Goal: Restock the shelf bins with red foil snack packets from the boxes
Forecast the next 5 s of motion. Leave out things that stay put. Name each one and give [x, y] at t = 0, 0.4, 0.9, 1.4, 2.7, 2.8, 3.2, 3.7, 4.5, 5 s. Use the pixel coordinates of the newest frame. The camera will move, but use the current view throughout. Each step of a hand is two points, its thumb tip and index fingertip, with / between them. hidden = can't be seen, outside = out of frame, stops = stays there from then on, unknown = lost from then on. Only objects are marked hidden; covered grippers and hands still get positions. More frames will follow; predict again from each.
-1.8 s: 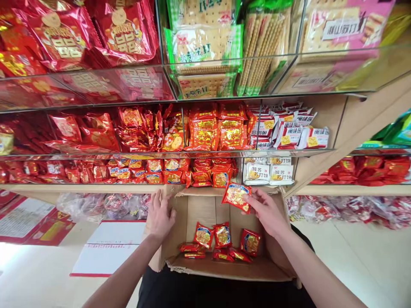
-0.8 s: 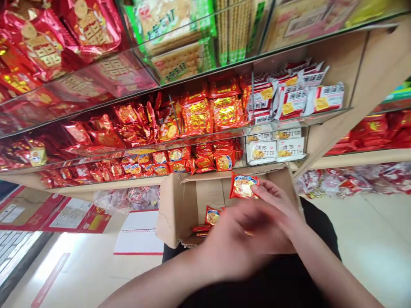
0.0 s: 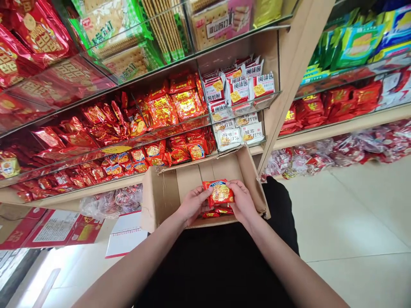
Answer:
red foil snack packet with blue label: [218, 192] [218, 184] [202, 172] [193, 177] hidden hidden hidden hidden hidden hidden
left hand: [215, 189]/[215, 189] [214, 184]/[213, 183] [194, 169]/[194, 170] [191, 174]/[194, 173] [158, 174]/[160, 176] stops
right hand: [226, 182]/[229, 185] [231, 182]/[230, 182] [210, 169]/[211, 172] [196, 174]/[199, 170] [195, 132]/[195, 135] [193, 132]/[194, 134] [190, 149]/[190, 144] [199, 151]/[203, 149] [176, 157]/[175, 151] [176, 160]/[175, 152]

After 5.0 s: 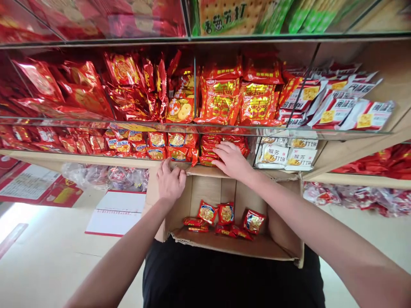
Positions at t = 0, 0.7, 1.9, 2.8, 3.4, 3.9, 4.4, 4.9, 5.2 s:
red foil snack packet with blue label: [226, 213] [228, 217] [230, 141] [230, 142] [233, 140] stops
red foil snack packet with gold print: [241, 232] [241, 232] [241, 232] [241, 232] [241, 232] [238, 224] [236, 204] [242, 208] [242, 206]
left hand: [183, 172]/[182, 173] [183, 171]/[182, 172] [180, 171]/[179, 173] [179, 171]/[179, 172] [183, 171]/[182, 173] [181, 171]/[179, 166] [237, 205]/[223, 183] [226, 198]/[231, 189] [231, 200]/[230, 189]
right hand: [213, 163]/[213, 153] [235, 223]/[234, 218] [236, 141]/[237, 139] [237, 135]/[235, 137] [241, 148]/[244, 140] [244, 226]/[239, 226] [252, 218]/[246, 199] [256, 218]/[249, 211] [255, 212]/[250, 202]

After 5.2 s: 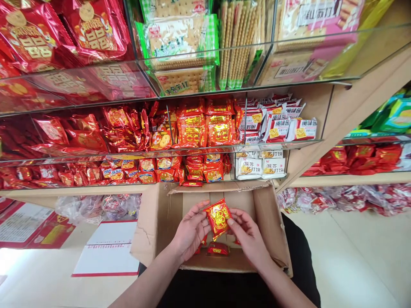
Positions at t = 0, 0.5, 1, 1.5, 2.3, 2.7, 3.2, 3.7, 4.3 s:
red foil snack packet with gold print: [218, 217] [230, 197] [228, 158] hidden hidden hidden hidden hidden hidden
red foil snack packet with gold print: [187, 244] [187, 244] [187, 244] [187, 244] [187, 244] [184, 244] [207, 217] [205, 213] [211, 207]
left hand: [208, 212]/[208, 203] [196, 212]/[197, 200] [168, 201]/[168, 195] [167, 201]/[167, 197] [170, 204]/[170, 197] [169, 204]/[170, 198] [169, 204]/[169, 197] [204, 212]/[204, 206] [204, 210]/[199, 211]
right hand: [231, 221]/[228, 213] [239, 203]/[236, 197] [228, 163]/[232, 162] [220, 162]/[222, 163] [206, 236]/[205, 227] [185, 249]/[186, 245] [215, 213]/[214, 219] [219, 225]/[215, 213] [215, 221]/[217, 205]

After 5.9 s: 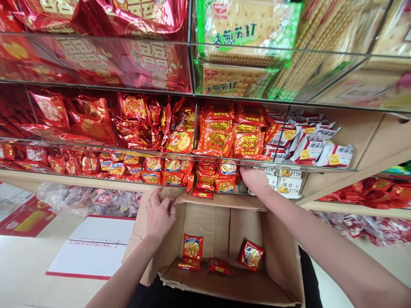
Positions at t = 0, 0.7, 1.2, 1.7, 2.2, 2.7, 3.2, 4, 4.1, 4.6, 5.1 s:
red foil snack packet with gold print: [189, 265] [190, 265] [215, 241] [216, 263] [260, 197] [247, 175] hidden hidden hidden hidden hidden
red foil snack packet with gold print: [220, 267] [220, 267] [220, 267] [220, 267] [220, 267] [220, 267] [220, 267] [220, 267] [220, 267] [220, 267] [218, 259]
right hand: [247, 171]/[243, 169] [199, 267]/[197, 263] [223, 243]/[218, 242] [223, 262]/[220, 259] [265, 202]/[262, 191] [247, 178]/[245, 169] [246, 172]/[242, 164] [244, 174]/[242, 172] [243, 173]/[242, 174] [235, 243]/[231, 240] [228, 262]/[221, 261]

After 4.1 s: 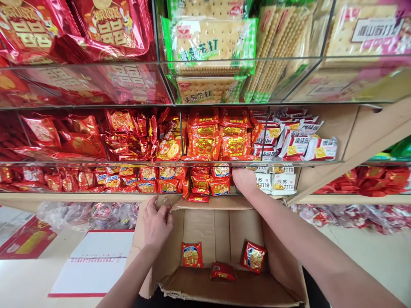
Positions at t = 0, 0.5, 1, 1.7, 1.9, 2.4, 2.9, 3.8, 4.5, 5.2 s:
red foil snack packet with gold print: [223, 272] [223, 272] [221, 265] [233, 254] [222, 266] [233, 268] [237, 265] [239, 263] [239, 263] [237, 266]
red foil snack packet with gold print: [198, 198] [198, 198] [198, 198] [198, 198] [198, 198] [201, 197] [200, 197] [199, 178] [201, 172] [205, 170]
left hand: [168, 212]/[169, 209] [168, 213]/[170, 210] [169, 213]/[170, 211] [192, 233]/[188, 214] [225, 264]/[216, 242] [195, 201]/[197, 198] [196, 200]/[200, 191] [189, 173]/[190, 174] [193, 171]/[194, 169] [201, 178]/[202, 166]
right hand: [237, 175]/[237, 175] [232, 247]/[229, 244] [230, 267]/[224, 267] [243, 241]/[237, 241] [233, 255]/[227, 253] [235, 261]/[232, 262] [238, 257]/[236, 261] [239, 254]/[239, 260] [240, 254]/[239, 259] [237, 256]/[238, 260]

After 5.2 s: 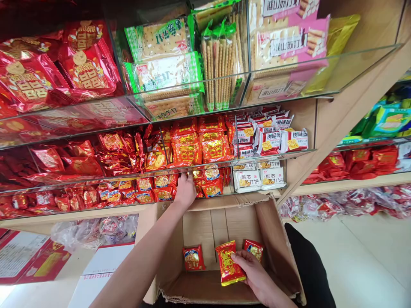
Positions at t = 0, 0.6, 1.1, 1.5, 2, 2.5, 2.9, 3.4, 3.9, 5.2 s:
left hand: [192, 183]/[192, 171] [193, 186]/[193, 186] [190, 189]/[197, 181] [193, 190]/[192, 181] [195, 190]/[193, 181] [196, 195]/[197, 185] [191, 189]/[193, 189] [192, 190]/[198, 184] [196, 185]/[198, 186] [194, 186]/[196, 188]
right hand: [232, 253]/[234, 258] [232, 253]/[235, 258] [232, 253]/[235, 259] [233, 252]/[234, 257] [233, 252]/[236, 257] [230, 262]/[235, 263] [232, 258]/[236, 260] stops

